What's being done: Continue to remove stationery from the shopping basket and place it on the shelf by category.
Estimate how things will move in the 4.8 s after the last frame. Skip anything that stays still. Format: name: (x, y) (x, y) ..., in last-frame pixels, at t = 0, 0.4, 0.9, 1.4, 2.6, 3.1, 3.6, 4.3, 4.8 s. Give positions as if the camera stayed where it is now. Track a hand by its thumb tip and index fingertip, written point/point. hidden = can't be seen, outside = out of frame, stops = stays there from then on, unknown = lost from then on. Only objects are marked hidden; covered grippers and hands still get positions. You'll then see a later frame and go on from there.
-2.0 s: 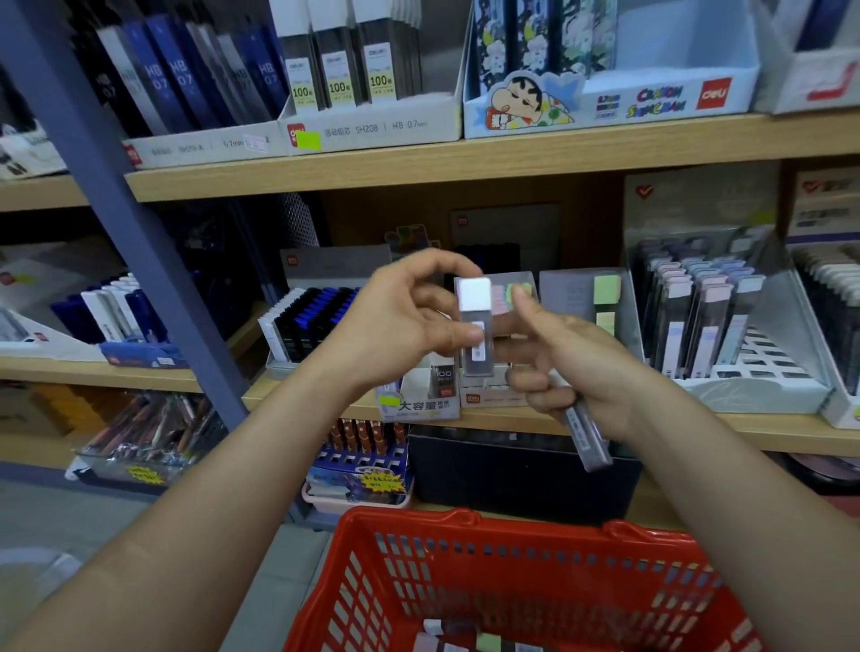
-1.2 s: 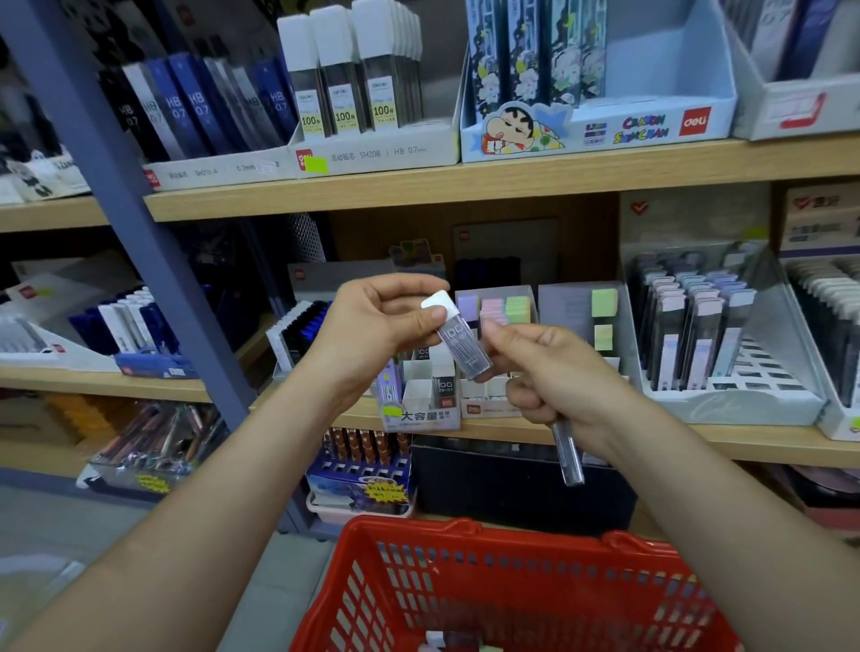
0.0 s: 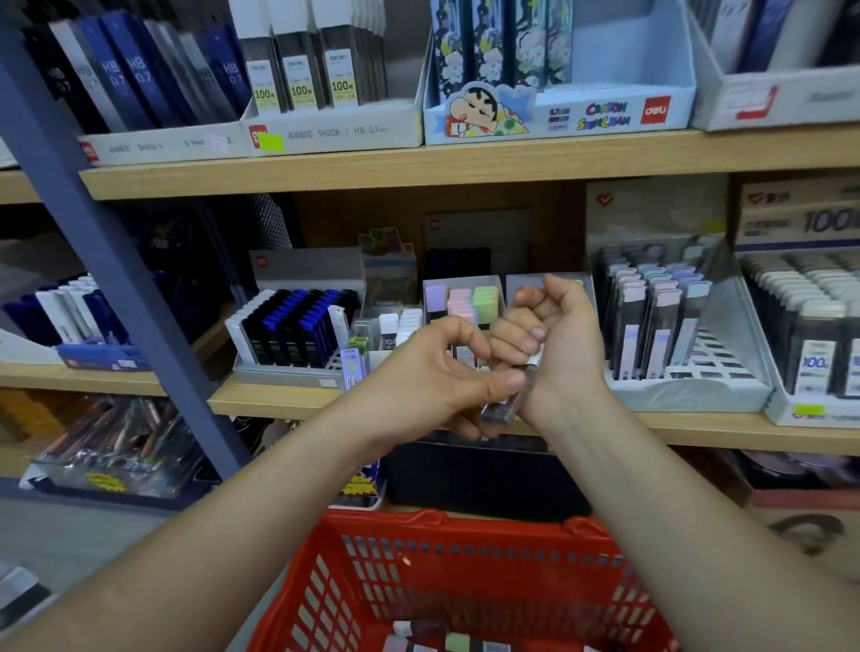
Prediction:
white-capped lead refill case: (512, 393) (470, 338) (447, 344) (408, 339) (409, 369) stops
left hand: (517, 372)/(490, 358) (475, 343)/(465, 276) (427, 335)/(442, 298) (397, 322)/(405, 297) (400, 358)/(409, 330) (424, 548)/(438, 573) outside outside (440, 637)/(439, 639)
right hand: (534, 277)/(525, 303) (464, 307)/(451, 308) (443, 316)/(418, 345) (443, 346)/(431, 343) (443, 385)/(425, 377) (459, 611)/(465, 617) outside outside (432, 592)/outside

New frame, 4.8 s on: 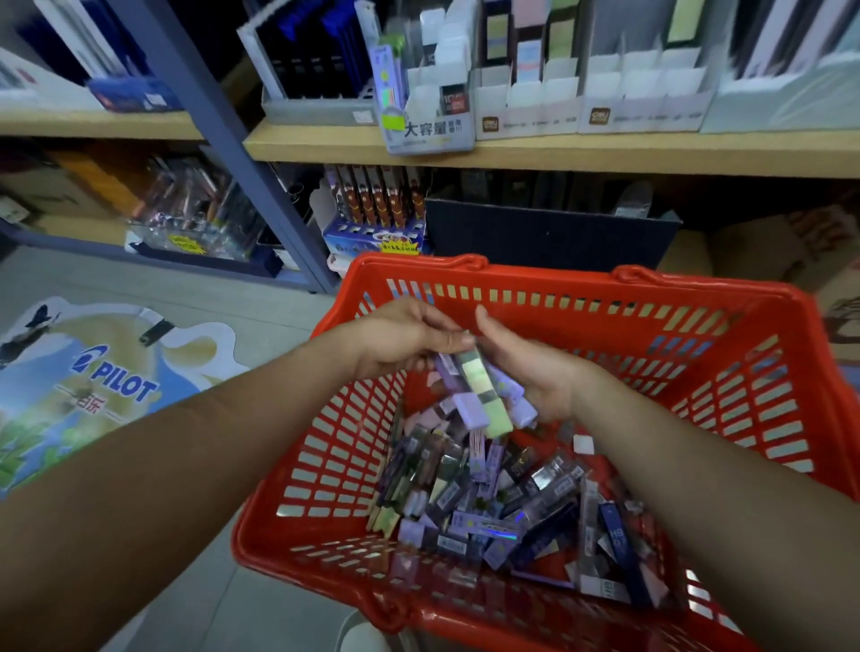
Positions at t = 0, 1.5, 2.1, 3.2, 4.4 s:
purple-capped lead refill case: (461, 394) (498, 87) (533, 65) outside (602, 21)
green-capped lead refill case: (482, 390) outside (638, 11) outside (741, 42)
holographic purple lead refill box: hidden outside outside outside (685, 36)
purple-capped lead refill case: (508, 397) (623, 95) (634, 109) (726, 104) (752, 124)
left hand: (471, 348)/(470, 352) (510, 30)/(531, 49) (536, 1)/outside outside outside
right hand: (466, 313)/(441, 370) outside (540, 3)/(546, 27) outside (667, 57)/(673, 42)

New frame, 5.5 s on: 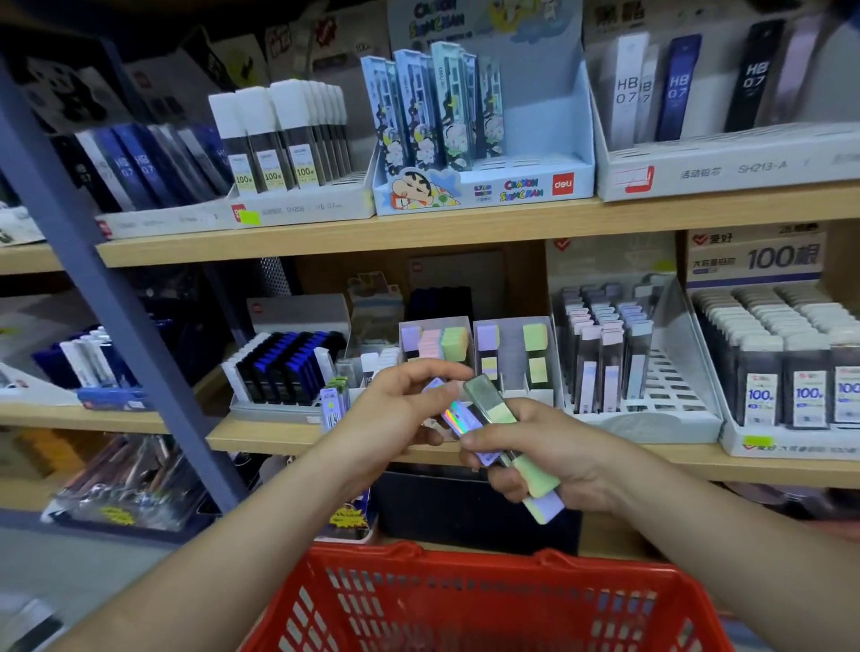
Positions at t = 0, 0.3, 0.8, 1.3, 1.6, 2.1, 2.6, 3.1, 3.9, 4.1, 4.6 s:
green-capped lead refill case: (509, 436) (491, 448) (452, 392) (453, 384) (445, 409) (436, 331) (457, 345) (455, 337) (458, 361) stops
holographic purple lead refill box: (461, 421) (444, 426) (432, 417) (482, 382) (475, 401) (509, 380) (509, 375) (509, 379) (500, 374) (494, 375) (438, 354)
holographic purple lead refill box: hidden hidden (488, 465) (519, 396) (509, 398) (539, 385) (538, 380) (535, 381) (530, 387) (527, 385) (508, 387)
purple-capped lead refill case: (535, 495) (511, 503) (493, 507) (513, 447) (516, 455) (542, 429) (539, 428) (536, 427) (532, 432) (530, 433) (509, 415)
left hand: (458, 383)/(477, 376) (465, 373)/(467, 377) (400, 340)/(407, 349) (458, 408)/(443, 379) (468, 436)/(451, 333) (428, 318)/(431, 295) (459, 323)/(468, 305) (453, 309)/(452, 293) (459, 337)/(467, 320) (459, 309)/(464, 311) (422, 333)/(427, 321)
right hand: (457, 444)/(455, 437) (430, 425)/(436, 442) (429, 401)/(413, 424) (468, 363)/(465, 369) (453, 377)/(449, 382) (499, 361)/(496, 360) (498, 357)/(496, 356) (493, 361)/(489, 358) (486, 353)/(482, 360) (479, 355)/(475, 363) (468, 364)/(455, 373)

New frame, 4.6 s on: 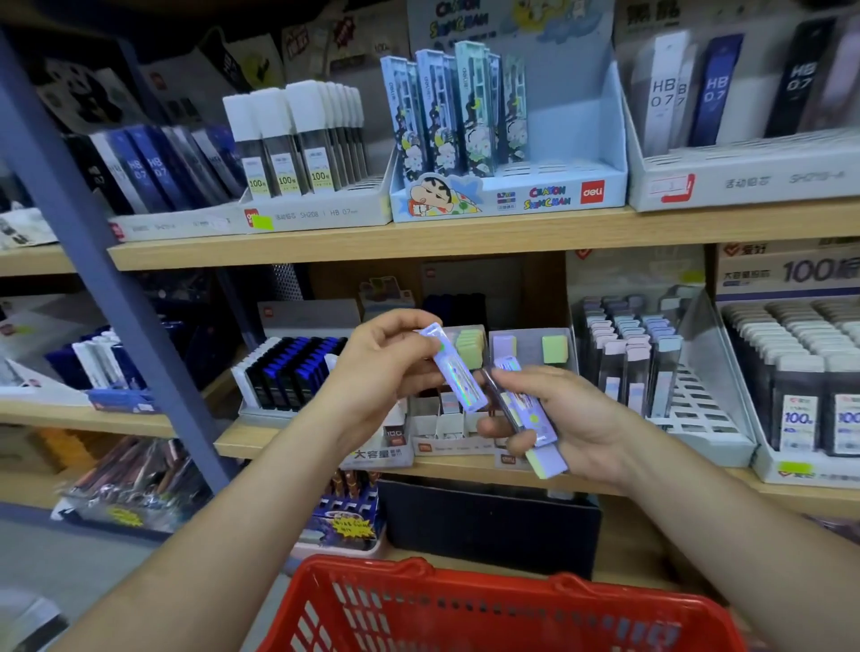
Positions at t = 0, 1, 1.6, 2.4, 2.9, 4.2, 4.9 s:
holographic purple lead refill box: (454, 367) (415, 425) (418, 399) (327, 401) (340, 426) hidden hidden
holographic purple lead refill box: (527, 403) (476, 374) (454, 410) (418, 424) (389, 422) (319, 407) (336, 428)
purple-capped lead refill case: (528, 433) (515, 406) (491, 439) (462, 441) (442, 459) (436, 437) (390, 415)
left hand: (438, 345)/(443, 333) (453, 382)/(459, 382) (410, 347)/(419, 346) (316, 374)/(326, 356) (344, 417)/(351, 388) (312, 384)/(324, 376) (342, 424)/(346, 394)
right hand: (485, 378)/(471, 387) (465, 358)/(456, 362) (433, 399)/(429, 394) (410, 429)/(407, 425) (392, 451)/(392, 436) (416, 442)/(390, 410) (404, 431)/(390, 405)

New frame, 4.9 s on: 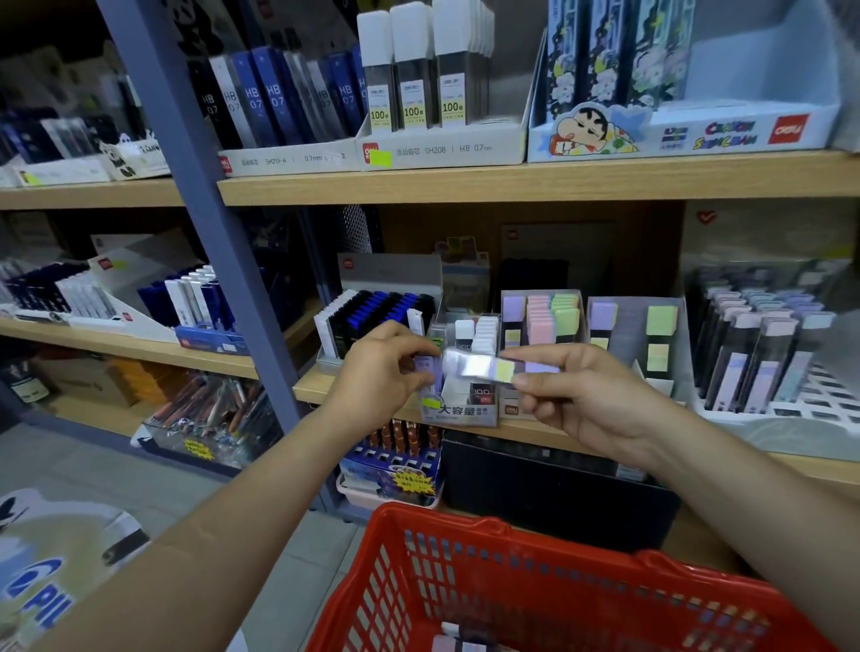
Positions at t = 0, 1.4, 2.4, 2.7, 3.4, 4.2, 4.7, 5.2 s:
purple-capped lead refill case: (500, 370) (498, 345) (511, 334) (509, 335) (508, 324) stops
pink-capped lead refill case: hidden hidden hidden hidden hidden hidden outside (464, 626)
left hand: (431, 378)/(436, 348) (507, 327)/(506, 290) (513, 309)/(522, 296) (513, 296)/(512, 290) (520, 462)/(545, 479) outside outside outside
right hand: (508, 387)/(492, 360) (516, 372)/(512, 355) (563, 407)/(538, 395) (563, 407)/(539, 403) (555, 497)/(545, 510) outside outside (486, 651)/outside

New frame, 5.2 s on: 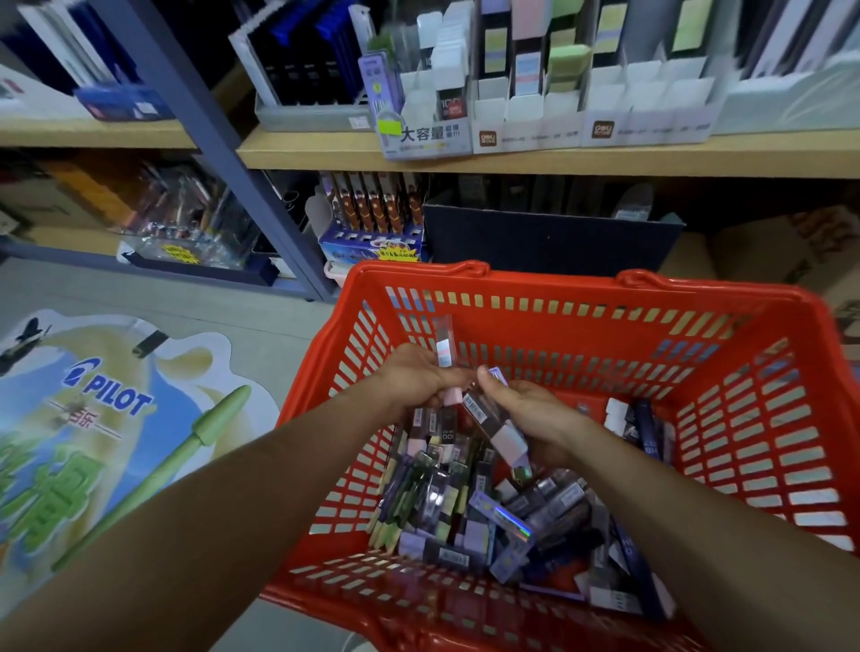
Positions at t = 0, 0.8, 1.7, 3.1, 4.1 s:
pink-capped lead refill case: (447, 358) (442, 272) (535, 53) (534, 27) outside
pink-capped lead refill case: (492, 425) (543, 296) (650, 135) outside outside
bunch of pastel lead refill cases: (511, 423) (532, 260) (637, 88) outside (653, 8)
left hand: (479, 376)/(459, 390) (427, 287)/(432, 270) (485, 13)/outside outside outside
right hand: (464, 368)/(461, 398) (473, 271)/(473, 261) (553, 96)/(562, 93) outside outside

